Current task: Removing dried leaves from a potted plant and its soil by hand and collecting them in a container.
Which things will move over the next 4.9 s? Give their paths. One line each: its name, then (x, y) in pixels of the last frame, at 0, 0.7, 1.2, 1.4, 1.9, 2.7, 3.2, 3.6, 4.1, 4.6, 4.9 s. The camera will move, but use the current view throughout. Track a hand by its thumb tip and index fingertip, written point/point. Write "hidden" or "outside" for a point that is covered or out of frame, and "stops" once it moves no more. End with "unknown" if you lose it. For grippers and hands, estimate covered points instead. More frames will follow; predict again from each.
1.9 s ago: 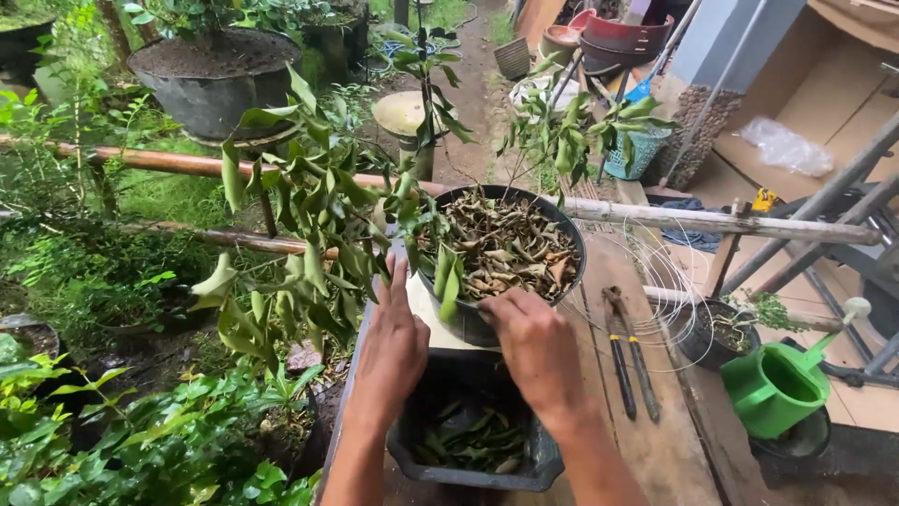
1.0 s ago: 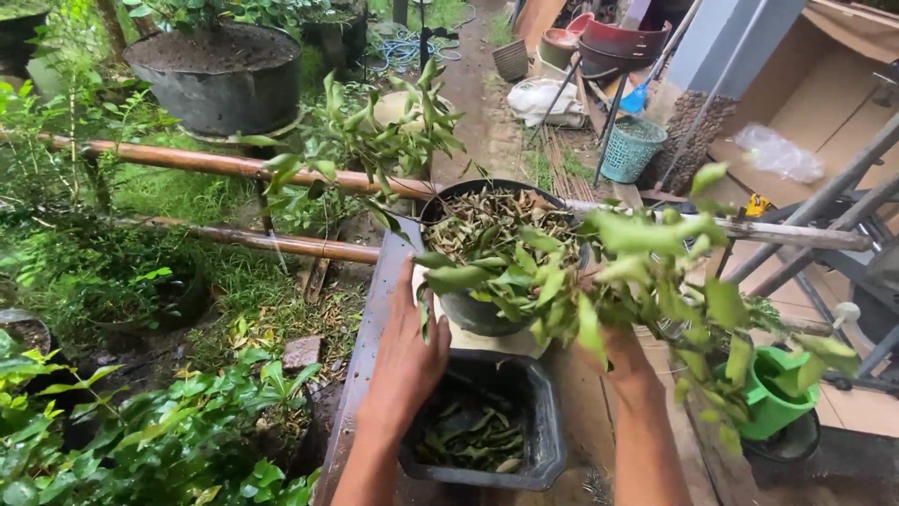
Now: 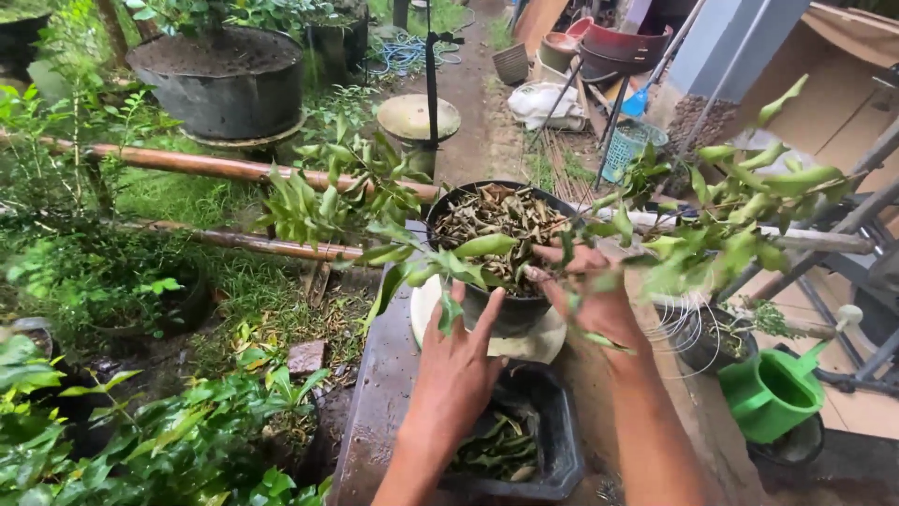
left hand: (505, 359)/(498, 289) (503, 352)/(488, 304) (505, 353)/(493, 284) (504, 353)/(493, 283) (503, 356)/(493, 284) (487, 341)/(462, 275) (507, 358)/(477, 281) (521, 373)/(492, 295) (503, 359)/(481, 293) (497, 349)/(467, 291) (493, 345)/(452, 278)
right hand: (543, 280)/(535, 253) (552, 255)/(542, 213) (503, 216)/(508, 210) (502, 215)/(507, 209) (500, 209)/(526, 230) (557, 289)/(550, 254) (547, 274)/(552, 260) (588, 294)/(601, 267) (572, 271)/(592, 254) (548, 272)/(561, 270) (547, 281)/(559, 269)

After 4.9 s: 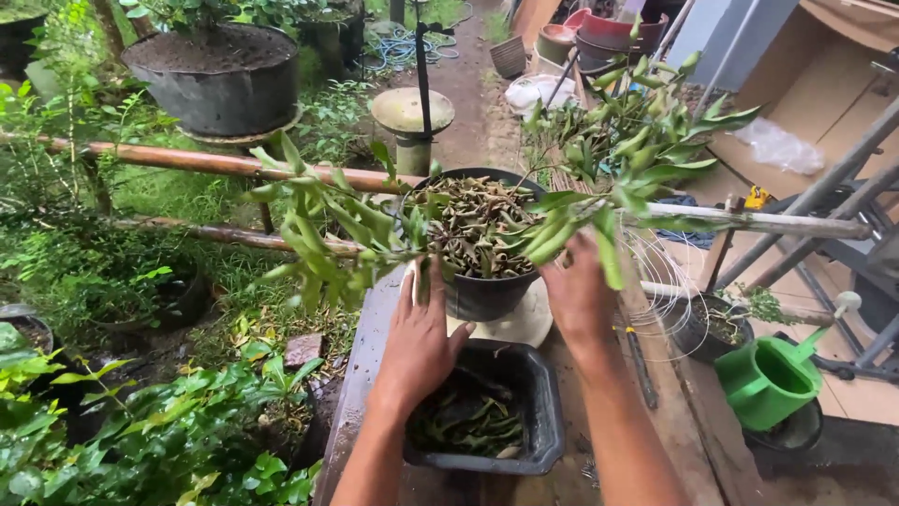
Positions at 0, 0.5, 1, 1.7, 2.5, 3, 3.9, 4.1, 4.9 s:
left hand: (474, 324)/(434, 260) (466, 315)/(436, 259) (469, 317)/(436, 267) (470, 317)/(434, 257) (468, 318)/(443, 268) (469, 323)/(441, 264) (433, 334)/(411, 280) (438, 323)/(414, 270) (456, 323)/(418, 273)
right hand: (527, 261)/(538, 249) (501, 303)/(509, 313) (493, 257)/(513, 268) (498, 379)/(489, 363) (481, 248)/(486, 236) (511, 263)/(526, 260) (510, 311)/(508, 269) (486, 295)/(488, 274) (500, 310)/(521, 299)

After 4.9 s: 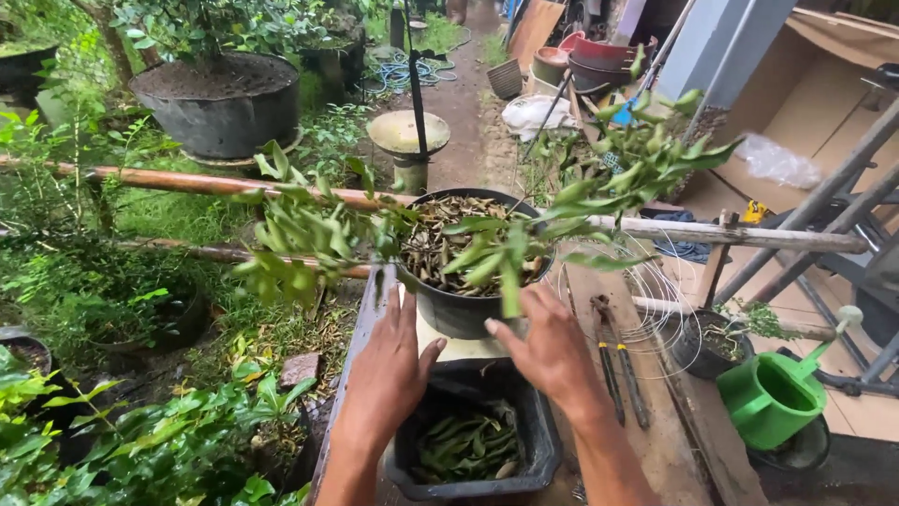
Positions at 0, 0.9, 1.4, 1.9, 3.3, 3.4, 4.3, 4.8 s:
left hand: (444, 341)/(408, 292) (465, 352)/(461, 285) (463, 343)/(446, 279) (452, 334)/(425, 272) (441, 324)/(410, 277) (445, 331)/(421, 274) (484, 368)/(471, 314) (487, 362)/(470, 301)
right hand: (489, 328)/(510, 317) (548, 308)/(524, 268) (556, 279)/(549, 275) (541, 315)/(546, 295) (496, 396)/(488, 381) (525, 359)/(522, 368) (534, 314)/(516, 276) (549, 306)/(537, 281)

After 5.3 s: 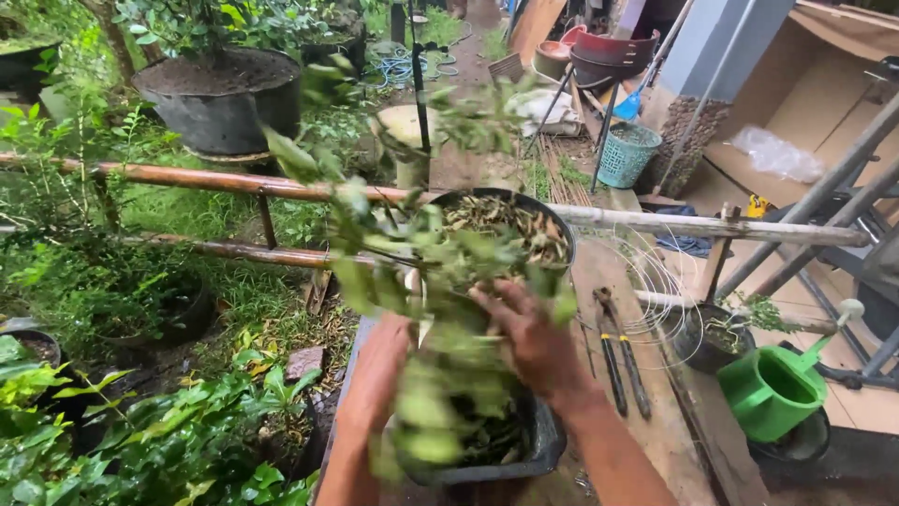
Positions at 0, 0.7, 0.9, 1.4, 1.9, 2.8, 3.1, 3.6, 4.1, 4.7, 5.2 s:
left hand: (425, 341)/(415, 336) (422, 325)/(426, 304) (429, 312)/(428, 300) (448, 305)/(416, 265) (461, 314)/(441, 270) (434, 328)/(407, 256) (432, 329)/(417, 252) (435, 329)/(412, 249) (436, 332)/(420, 256) (437, 330)/(426, 263) (455, 323)/(434, 267)
right hand: (486, 326)/(471, 297) (395, 297)/(403, 256) (426, 302)/(431, 296) (455, 280)/(458, 270) (479, 280)/(490, 246) (445, 283)/(441, 271) (475, 282)/(470, 266) (474, 287)/(468, 281) (473, 290)/(477, 245) (465, 252)/(462, 227) (483, 278)/(468, 244)

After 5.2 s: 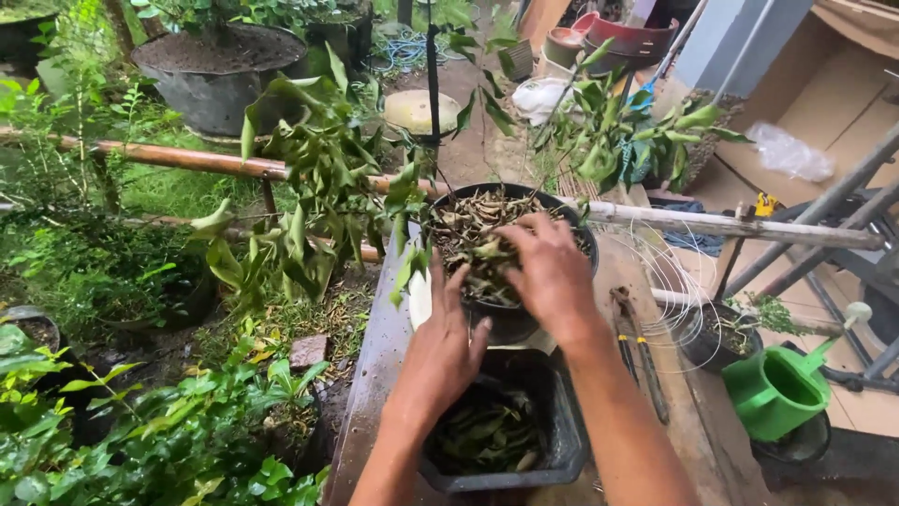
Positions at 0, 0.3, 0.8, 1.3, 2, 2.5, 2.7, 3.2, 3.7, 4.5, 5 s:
left hand: (484, 323)/(462, 263) (498, 314)/(461, 267) (456, 278)/(444, 253) (476, 266)/(445, 233) (475, 301)/(447, 266) (505, 279)/(487, 254) (516, 214)/(504, 199) (513, 193)/(509, 197) (511, 196)/(510, 199) (503, 193)/(505, 201) (506, 190)/(507, 194)
right hand: (509, 275)/(494, 239) (497, 262)/(488, 236) (521, 271)/(522, 255) (513, 264)/(507, 253) (540, 255)/(529, 249) (531, 159)/(534, 144) (512, 160)/(510, 154) (507, 163)/(509, 151) (501, 150)/(508, 136) (495, 174)/(506, 154) (503, 175)/(504, 151)

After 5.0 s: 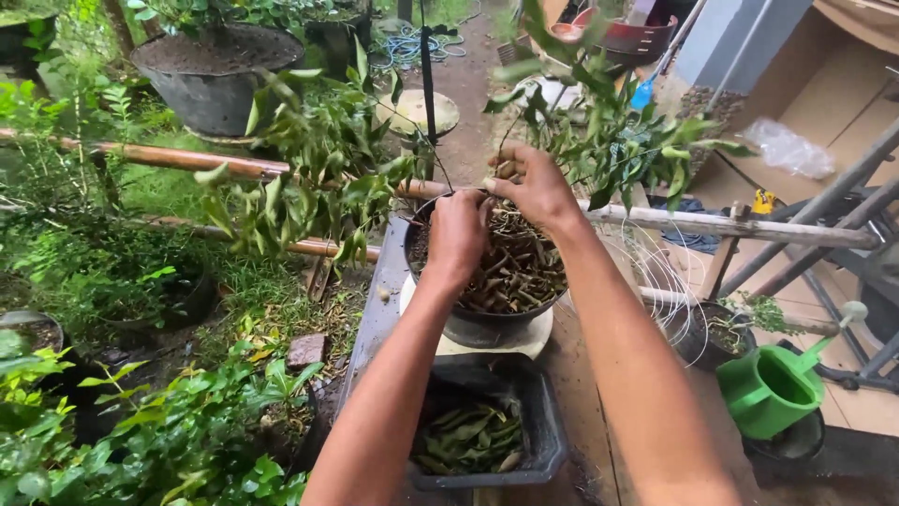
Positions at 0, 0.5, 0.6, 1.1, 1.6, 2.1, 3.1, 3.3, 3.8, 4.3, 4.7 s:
left hand: (493, 200)/(494, 203) (439, 253)/(449, 241) (418, 270)/(428, 258) (421, 300)/(426, 267) (423, 306)/(439, 266) (434, 328)/(442, 257) (476, 311)/(432, 256) (476, 312)/(437, 259) (474, 315)/(439, 263) stops
right hand: (488, 187)/(490, 163) (496, 196)/(497, 171) (494, 215)/(481, 193) (455, 293)/(453, 279) (476, 273)/(479, 269) (509, 368)/(510, 360) (467, 286)/(468, 262) (464, 286)/(466, 265) (472, 282)/(476, 278) (470, 283)/(469, 268) (489, 261)/(480, 248)

